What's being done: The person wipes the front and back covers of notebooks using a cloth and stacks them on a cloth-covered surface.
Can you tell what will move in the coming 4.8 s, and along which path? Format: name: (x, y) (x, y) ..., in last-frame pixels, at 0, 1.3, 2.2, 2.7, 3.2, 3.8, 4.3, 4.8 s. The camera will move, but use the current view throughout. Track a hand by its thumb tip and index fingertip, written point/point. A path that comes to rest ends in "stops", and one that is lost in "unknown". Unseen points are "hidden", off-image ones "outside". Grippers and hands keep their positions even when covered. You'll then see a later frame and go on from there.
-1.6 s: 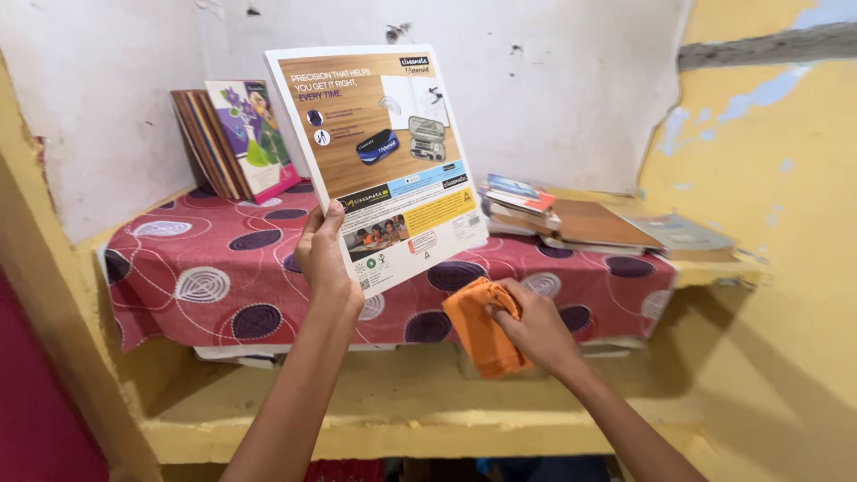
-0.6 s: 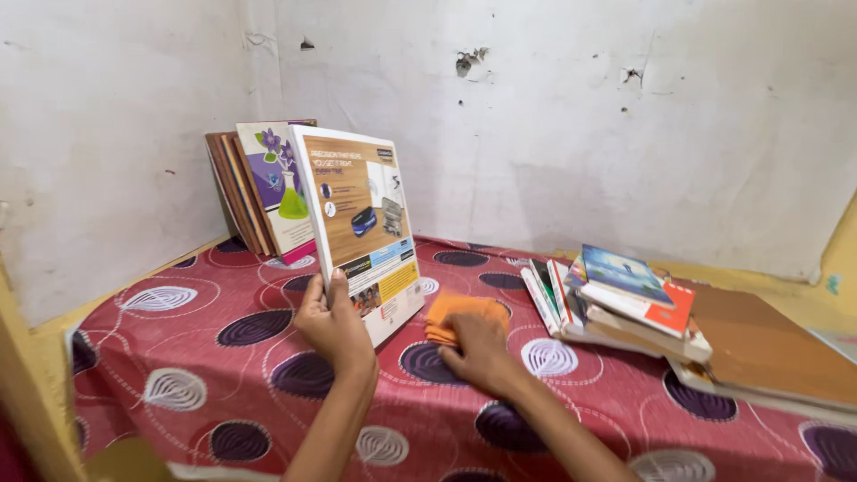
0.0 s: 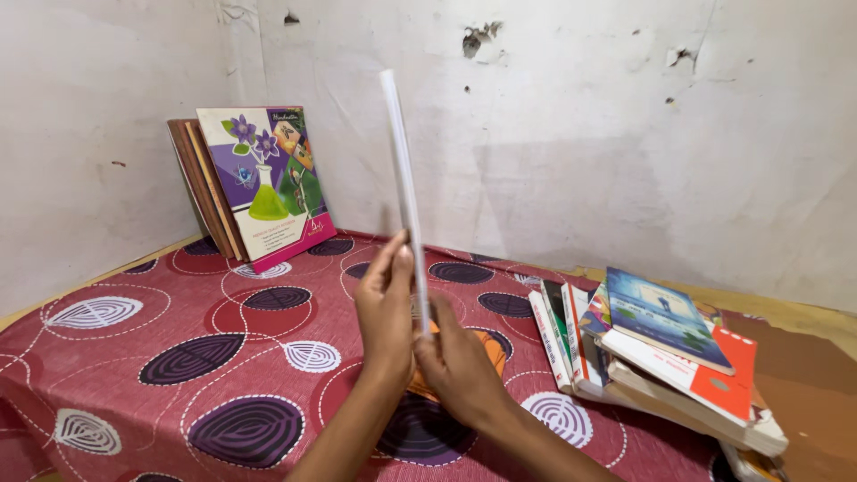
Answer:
Classmate chemistry notebook: (406, 208) (334, 182) (279, 186) (280, 188) (279, 188) (274, 189) (274, 189) (276, 180)
left hand: (405, 254)/(410, 236) (305, 255)/(292, 241) (265, 247)/(249, 238) (270, 257)/(254, 240) (264, 244)/(251, 248) (262, 249)/(254, 256) (261, 244)/(256, 254) (288, 245)/(296, 211)
right hand: (422, 337)/(423, 293) (412, 225)/(412, 222) (344, 225)/(348, 216) (335, 230)/(335, 216) (343, 231)/(344, 221) (338, 233)/(341, 219) (340, 233)/(343, 220) (327, 228)/(331, 206)

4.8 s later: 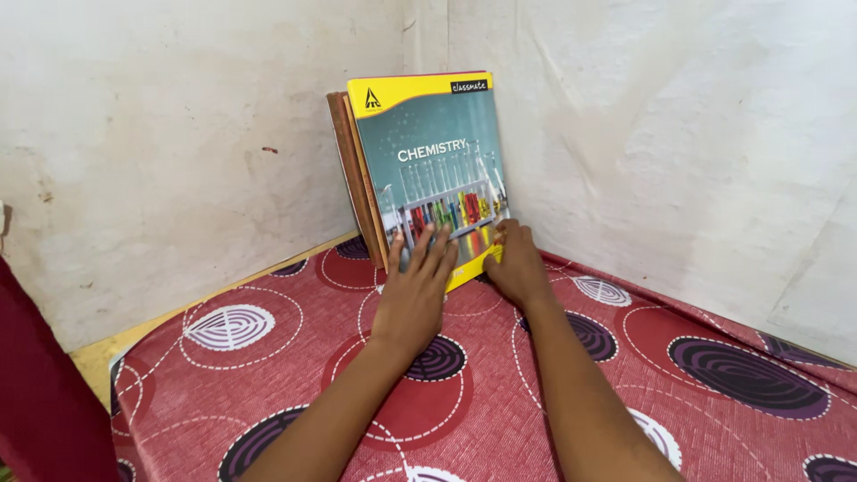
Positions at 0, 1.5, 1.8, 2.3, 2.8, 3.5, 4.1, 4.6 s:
left hand: (434, 288)/(451, 241) (442, 301)/(441, 236) (452, 295)/(444, 241) (548, 376)/(569, 316) outside outside unknown
right hand: (489, 256)/(500, 225) (459, 262)/(465, 218) (460, 287)/(460, 253) (546, 412)/(554, 355) outside outside unknown

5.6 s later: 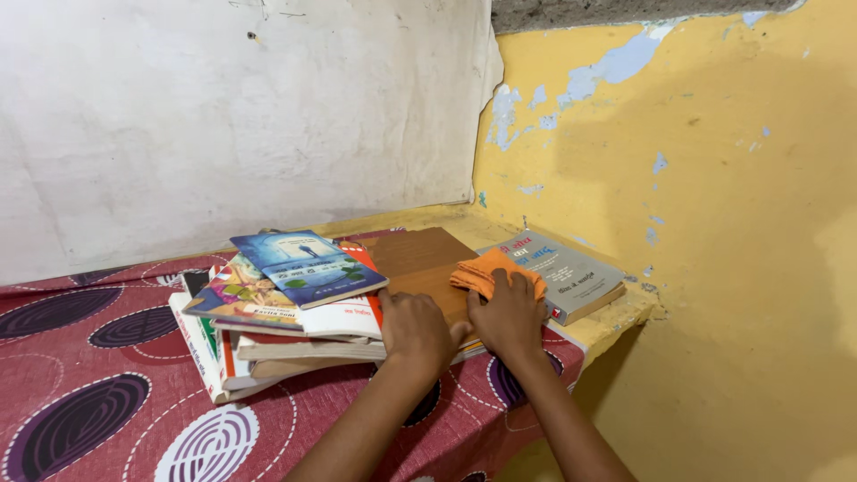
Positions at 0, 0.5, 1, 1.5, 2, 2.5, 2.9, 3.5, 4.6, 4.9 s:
orange cloth: (497, 277) (502, 291) (543, 294) (608, 281) outside outside hidden hidden hidden hidden
brown-covered Knowledge Hunt book: (426, 274) (429, 278) (430, 274) (502, 273) outside hidden hidden hidden hidden hidden
left hand: (466, 327)/(416, 316) (474, 334)/(445, 339) (542, 331)/(549, 284) (535, 365)/(558, 329) (495, 455)/(496, 398) unknown
right hand: (473, 295)/(499, 277) (471, 318)/(495, 302) (536, 309)/(541, 295) (596, 297)/(606, 263) outside unknown

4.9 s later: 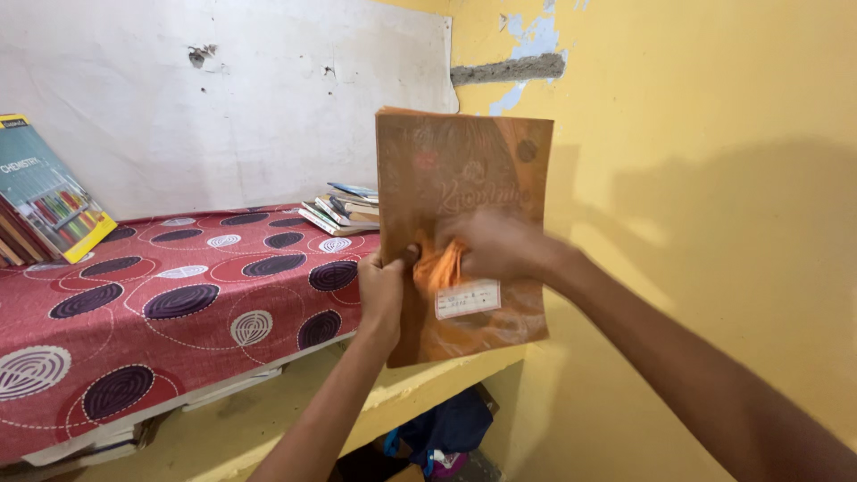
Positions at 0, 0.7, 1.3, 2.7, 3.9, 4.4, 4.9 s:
orange cloth: (441, 265) (511, 318) (456, 298) (478, 131) (416, 148) (424, 193) (502, 297)
brown-covered Knowledge Hunt book: (463, 234) (443, 234) (445, 243) (430, 243) (436, 253) (423, 229) (415, 228)
left hand: (411, 246)/(418, 242) (394, 248)/(403, 246) (373, 257)/(391, 254) (370, 258)/(375, 233) (370, 266)/(379, 248) (357, 247)/(364, 229) (349, 252)/(355, 237)
right hand: (472, 259)/(440, 246) (507, 304)/(485, 305) (476, 281)/(427, 282) (501, 164)/(490, 135) (458, 179)/(436, 137) (467, 206)/(440, 165) (525, 268)/(477, 260)

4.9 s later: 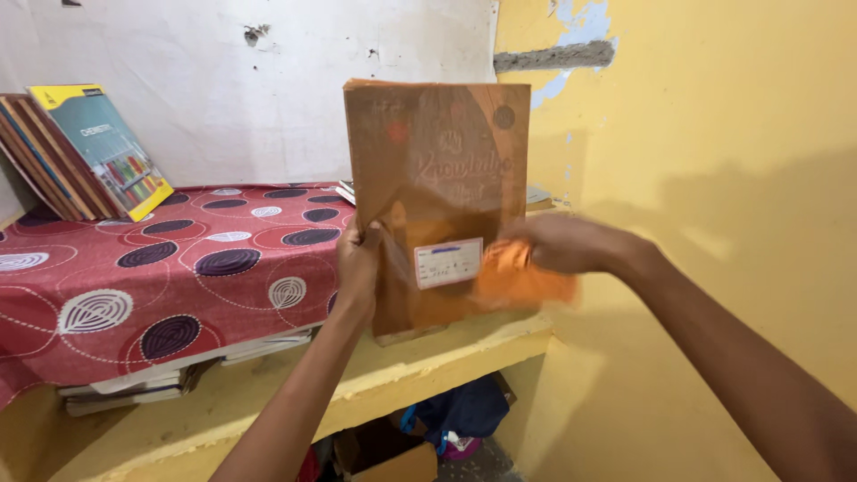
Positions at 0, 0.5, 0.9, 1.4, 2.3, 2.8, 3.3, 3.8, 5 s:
orange cloth: (522, 277) (540, 307) (436, 244) (434, 178) (515, 206) (538, 323) (563, 247) (549, 245) (456, 272)
brown-covered Knowledge Hunt book: (442, 205) (446, 187) (468, 149) (448, 158) (443, 162) (455, 180) (461, 230) (477, 243) (487, 224)
left hand: (377, 224)/(384, 210) (379, 212)/(385, 197) (407, 184)/(416, 163) (388, 178)/(398, 158) (373, 184)/(381, 171) (370, 194)/(378, 183) (376, 223)/(385, 214) (431, 269)/(393, 232) (432, 202)/(436, 184)
right hand: (548, 250)/(500, 239) (546, 271)/(506, 268) (467, 260)/(428, 233) (480, 218)/(457, 180) (540, 209)/(529, 176) (545, 315)/(535, 300) (541, 261)/(516, 261) (518, 265)/(529, 238) (483, 296)/(462, 256)

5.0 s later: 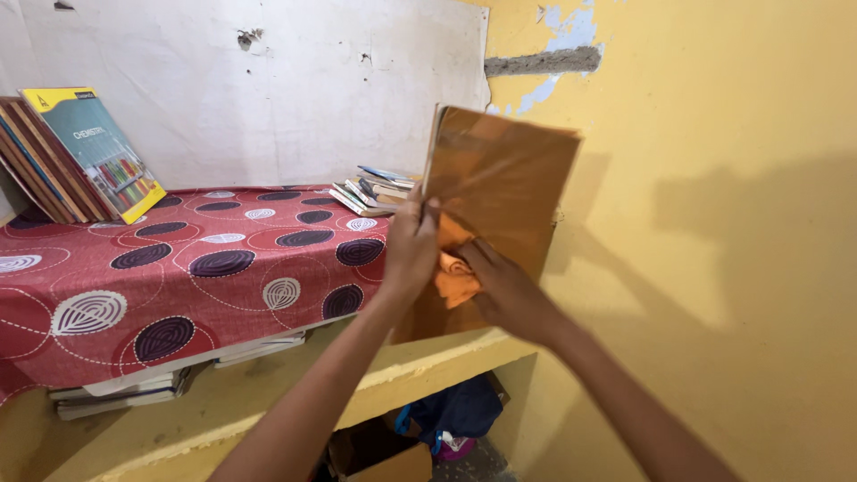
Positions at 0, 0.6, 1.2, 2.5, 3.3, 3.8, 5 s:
orange cloth: (455, 268) (494, 324) (423, 308) (492, 128) (405, 251) (379, 220) (450, 306)
brown-covered Knowledge Hunt book: (485, 221) (442, 245) (453, 255) (426, 220) (421, 250) (424, 228) (339, 175)
left hand: (431, 200)/(435, 182) (386, 215)/(395, 197) (383, 220)/(392, 208) (356, 191)/(369, 177) (355, 210)/(363, 196) (358, 208)/(364, 185) (264, 151)/(274, 132)
right hand: (482, 292)/(461, 252) (516, 296)/(480, 298) (461, 294)/(416, 280) (519, 148)/(506, 132) (424, 264)/(384, 245) (419, 222)/(395, 199) (462, 282)/(416, 283)

